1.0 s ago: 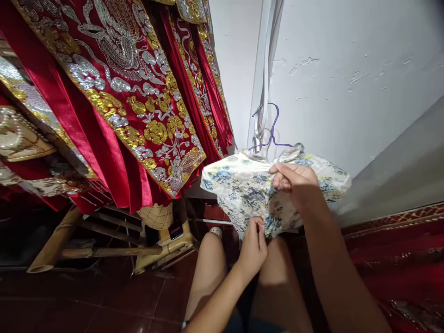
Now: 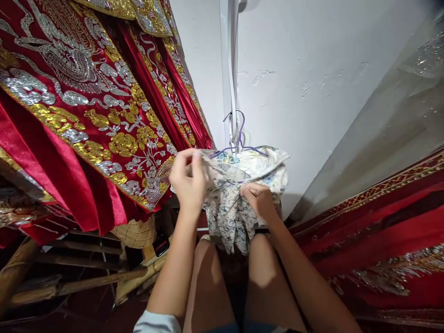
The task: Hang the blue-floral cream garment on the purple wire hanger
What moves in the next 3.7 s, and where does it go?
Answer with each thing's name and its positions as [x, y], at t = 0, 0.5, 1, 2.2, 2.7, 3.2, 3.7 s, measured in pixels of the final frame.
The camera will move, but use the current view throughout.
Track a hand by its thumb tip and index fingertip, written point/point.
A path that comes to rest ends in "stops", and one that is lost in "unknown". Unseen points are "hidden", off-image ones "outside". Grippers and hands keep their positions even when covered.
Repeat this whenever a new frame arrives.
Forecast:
blue-floral cream garment: [232, 192] [245, 198] [250, 231] [253, 244] [228, 231] [243, 208] [240, 219]
purple wire hanger: [239, 152] [239, 152] [239, 152] [239, 152] [239, 152] [239, 152] [259, 161]
left hand: [196, 157]/[199, 156] [200, 194]/[200, 197] [247, 210]/[251, 210] [240, 245]/[233, 240] [196, 224]/[194, 232] [191, 183]/[194, 171] [208, 168]/[215, 159]
right hand: [242, 188]/[245, 199] [243, 220]/[244, 230] [260, 199]/[246, 209] [251, 214]/[244, 217] [252, 177]/[251, 182] [280, 179]/[288, 188] [275, 196]/[268, 191]

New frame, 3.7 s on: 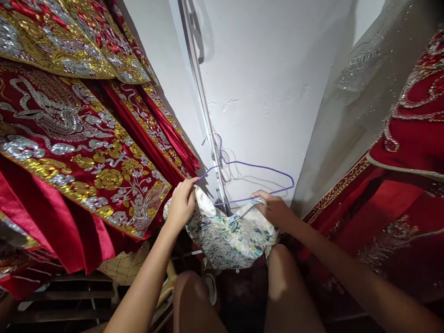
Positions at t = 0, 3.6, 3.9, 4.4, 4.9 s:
blue-floral cream garment: [229, 233] [214, 222] [220, 219] [225, 206] [225, 207]
purple wire hanger: [232, 178] [209, 174] stops
left hand: [194, 189]/[200, 179] [214, 247]/[218, 244] [206, 239]/[204, 238] [235, 248]/[238, 254] [230, 234]/[231, 237]

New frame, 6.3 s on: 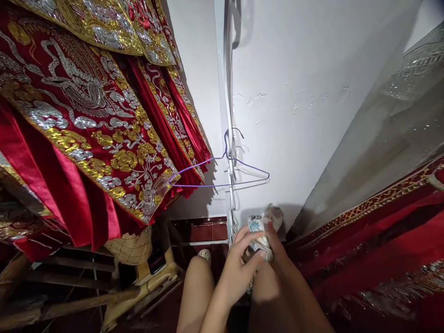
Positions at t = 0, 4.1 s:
blue-floral cream garment: [258, 239] [231, 223]
left hand: [262, 249]/[262, 237] [213, 247]/[209, 235]

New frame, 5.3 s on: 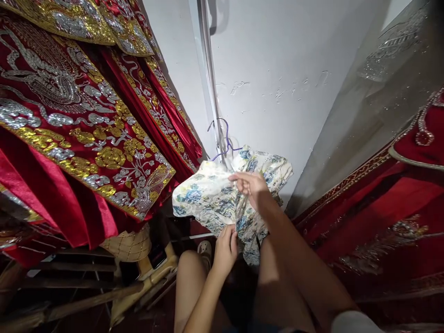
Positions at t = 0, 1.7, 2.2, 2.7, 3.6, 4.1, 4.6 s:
blue-floral cream garment: [232, 199] [224, 203] [234, 208] [251, 239] [218, 224] [218, 212] [221, 213]
purple wire hanger: [228, 155] [228, 155] [228, 155] [228, 155] [228, 155] [228, 155] [234, 168]
right hand: [233, 173]/[231, 182] [236, 230]/[237, 243] [234, 241]/[235, 254] [249, 215]/[234, 231] [248, 190]/[241, 186] [253, 193]/[248, 195] [252, 194]/[251, 198]

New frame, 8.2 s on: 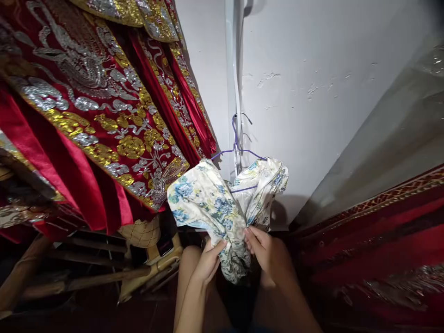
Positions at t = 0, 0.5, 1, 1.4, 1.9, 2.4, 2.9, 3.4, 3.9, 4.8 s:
blue-floral cream garment: [228, 208] [243, 199] [239, 199] [241, 210] [230, 194] [248, 200] [246, 213] [261, 250] [255, 254] [238, 221]
purple wire hanger: [239, 162] [239, 162] [239, 162] [239, 162] [239, 162] [239, 162] [239, 162] [239, 162] [239, 162] [258, 169]
left hand: [226, 238]/[225, 233] [241, 233]/[247, 232] [246, 244]/[252, 250] [242, 174]/[248, 167] [171, 167]/[176, 168] [213, 205]/[212, 203] [209, 213]/[208, 214] [268, 241]/[272, 248] [224, 251]/[216, 258] [201, 185]/[205, 174]
right hand: [245, 229]/[250, 247] [239, 226]/[239, 236] [253, 156]/[250, 166] [248, 169]/[245, 183] [240, 210]/[239, 220] [249, 227]/[252, 239] [256, 234]/[258, 246] [258, 222]/[246, 229] [269, 220]/[270, 216] [259, 195]/[259, 200]

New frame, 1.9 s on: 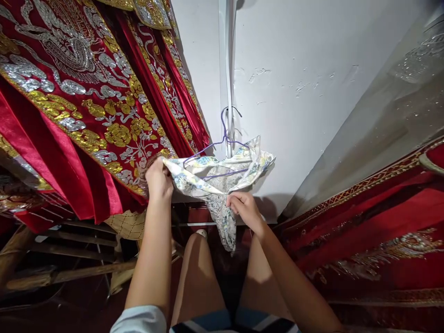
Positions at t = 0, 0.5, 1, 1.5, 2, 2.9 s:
blue-floral cream garment: [221, 185] [238, 191] [235, 203] [247, 235] [242, 238] [227, 210]
purple wire hanger: [225, 153] [225, 153] [225, 153] [225, 153] [225, 153] [244, 157]
left hand: [163, 158]/[167, 159] [204, 196]/[203, 195] [200, 203]/[199, 205] [253, 226]/[257, 232] [214, 237]/[206, 245] [192, 176]/[196, 166]
right hand: [229, 199]/[228, 209] [238, 216]/[240, 227] [244, 223]/[246, 234] [246, 211]/[235, 218] [255, 207]/[256, 204] [247, 186]/[248, 191]

